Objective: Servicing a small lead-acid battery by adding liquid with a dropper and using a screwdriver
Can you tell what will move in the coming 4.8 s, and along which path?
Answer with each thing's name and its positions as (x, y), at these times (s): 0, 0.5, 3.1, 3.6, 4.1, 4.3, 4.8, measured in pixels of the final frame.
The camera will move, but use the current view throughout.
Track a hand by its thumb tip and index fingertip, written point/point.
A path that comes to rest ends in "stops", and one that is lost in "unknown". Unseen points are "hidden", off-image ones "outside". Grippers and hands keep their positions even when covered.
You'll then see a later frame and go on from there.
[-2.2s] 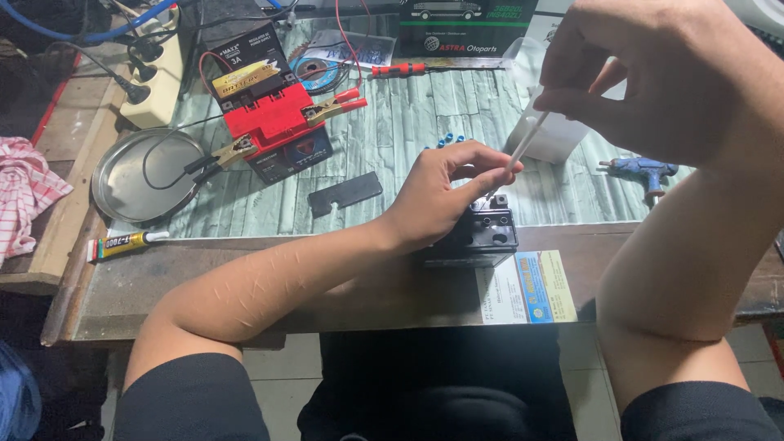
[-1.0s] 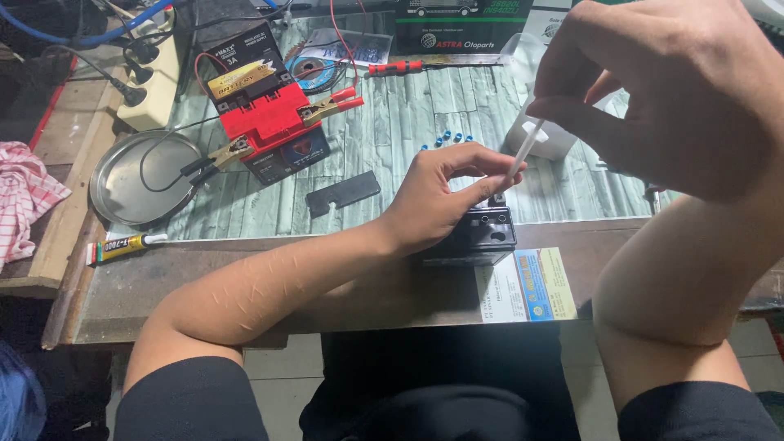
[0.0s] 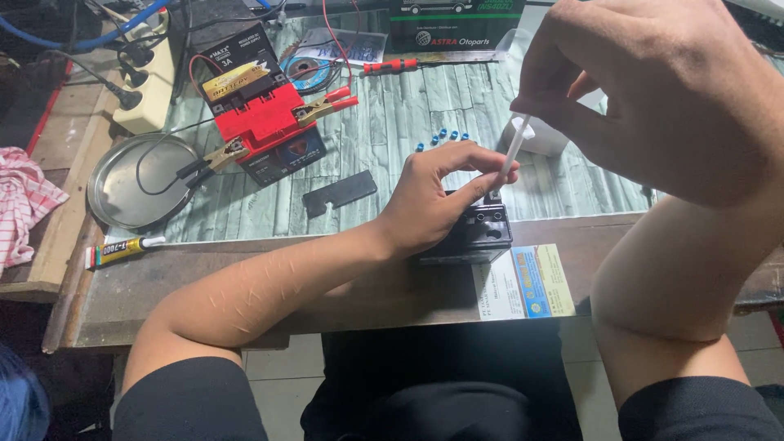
thin clear plastic syringe: (512, 153) (515, 147) hidden (530, 111) (516, 120) (500, 159) (488, 168)
left hand: (503, 179)/(516, 168) (502, 179)/(514, 168) (429, 115)/(438, 121) (412, 143)/(410, 144) (423, 151)/(419, 149) stops
right hand: (519, 91)/(550, 95) (521, 80)/(551, 77) unknown

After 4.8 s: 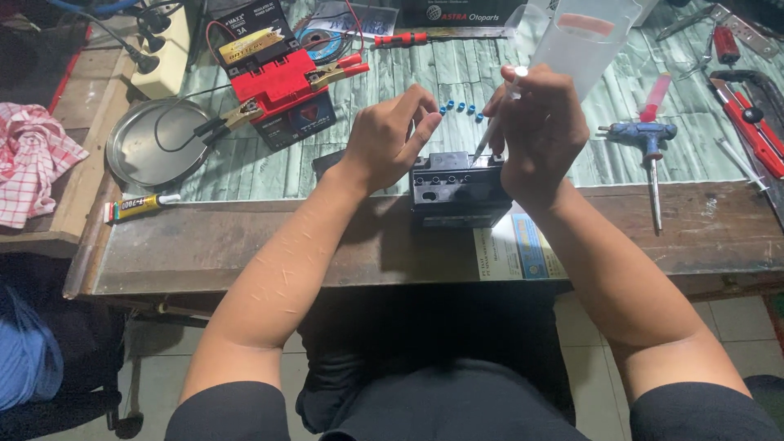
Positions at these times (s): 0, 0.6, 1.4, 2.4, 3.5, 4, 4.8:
thin clear plastic syringe: (494, 123) (483, 134) (485, 123) (483, 138) stops
left hand: (436, 116)/(431, 113) (438, 116)/(433, 114) (508, 130)/(467, 111) (484, 103)/(484, 113) (487, 87)/(481, 105) (499, 85)/(485, 97) (508, 77)/(588, 24)
right hand: (507, 100)/(508, 87) (493, 118)/(491, 98) (473, 129)/(488, 119) (486, 128)/(473, 141) (488, 121)/(468, 123) (491, 120)/(469, 117) (488, 121)/(480, 135)

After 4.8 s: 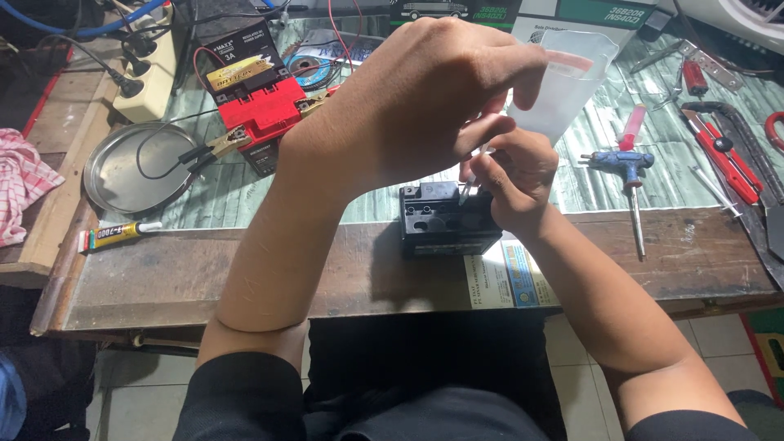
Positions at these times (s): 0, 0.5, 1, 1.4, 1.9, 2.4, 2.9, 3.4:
thin clear plastic syringe: (475, 169) (477, 165) (476, 164) (477, 160) (479, 156) (483, 155) (484, 155) (485, 148)
left hand: (498, 116)/(575, 71) (506, 121)/(523, 78) (513, 111)/(526, 68) (521, 104)/(528, 60) (533, 87)/(536, 46) (546, 84)/(523, 66) (547, 63)/(514, 68) (542, 73)/(520, 73)
right hand: (478, 154)/(470, 166) (476, 157)/(472, 168) (478, 156)/(466, 169) (478, 155)/(466, 168) (477, 158)/(464, 165) (483, 158)/(471, 165) (496, 150)/(465, 155) (487, 150)/(478, 148)

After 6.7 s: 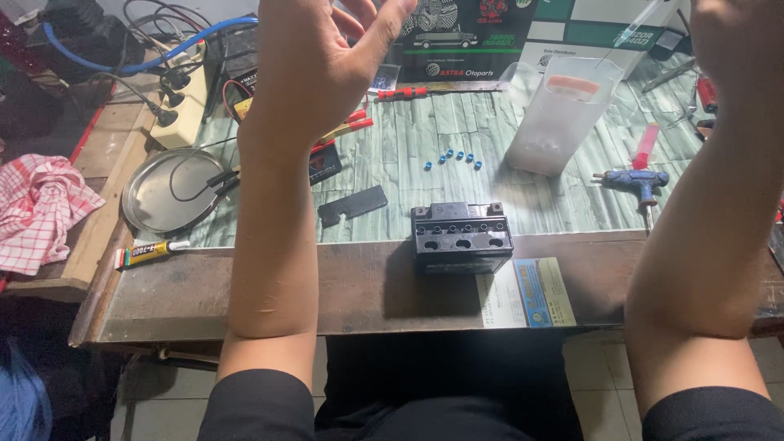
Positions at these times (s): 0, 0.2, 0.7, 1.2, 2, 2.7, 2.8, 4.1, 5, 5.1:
thin clear plastic syringe: hidden hidden (470, 178) (470, 181) (462, 200) (470, 201) (469, 200) (471, 197) stops
left hand: (412, 1)/(391, 9) (424, 20)/(404, 22) (425, 32)/(377, 64) (414, 40)/(380, 60) (463, 199)/(457, 188) (471, 188)/(484, 185) (469, 189)/(480, 186) (475, 183)/(481, 180) (471, 187)/(493, 178) (471, 187)/(495, 177)

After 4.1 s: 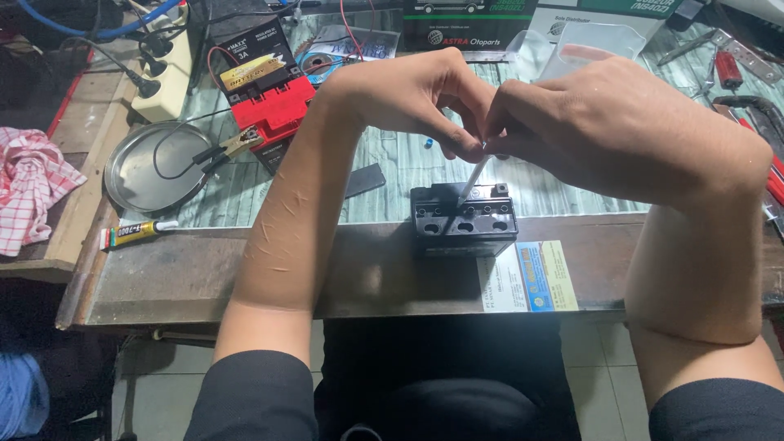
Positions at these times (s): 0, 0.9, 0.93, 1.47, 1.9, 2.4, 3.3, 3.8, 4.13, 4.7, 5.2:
thin clear plastic syringe: (475, 175) (476, 171) (476, 171) (478, 167) (477, 167) (480, 163) (483, 155) (486, 148) (488, 148) (499, 120) (545, 44)
left hand: (481, 160)/(487, 158) (477, 165)/(500, 156) (477, 165)/(502, 154) (476, 163)/(494, 158) (476, 164)/(488, 161) (476, 162)/(489, 158) (477, 164)/(482, 157) (476, 163)/(490, 157) (477, 164)/(485, 160) (498, 154)/(503, 143) (548, 58)/(547, 47)
right hand: (506, 147)/(509, 133) (505, 133)/(517, 117) (505, 133)/(516, 116) (507, 128)/(520, 109) (512, 121)/(522, 101) (508, 113)/(525, 95) (506, 106)/(538, 85) (508, 95)/(542, 78) (510, 83)/(539, 77) (549, 42)/(575, 23) (545, 48)/outside

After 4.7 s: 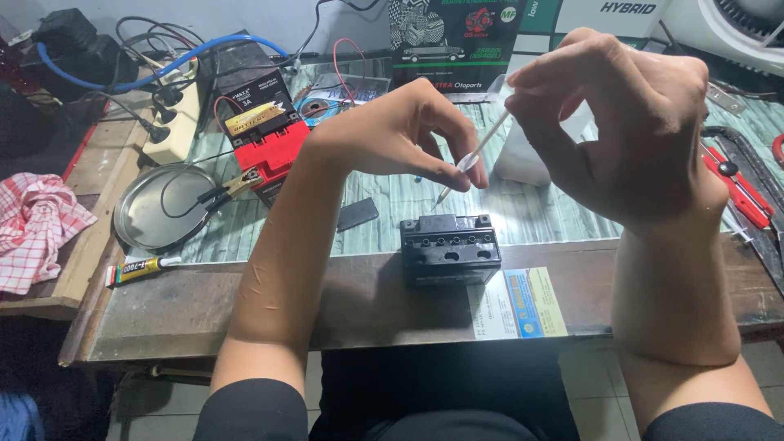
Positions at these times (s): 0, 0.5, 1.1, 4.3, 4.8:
thin clear plastic syringe: (469, 160) (503, 97) (515, 72) (610, 62) hidden
left hand: (471, 190)/(476, 180) (508, 108)/(506, 99) (521, 90)/(481, 5) (384, 18)/(380, 2) (420, 30)/(400, 23)
right hand: (505, 96)/(525, 81) (504, 99)/(535, 16) (519, 99)/outside outside/(734, 14) unknown

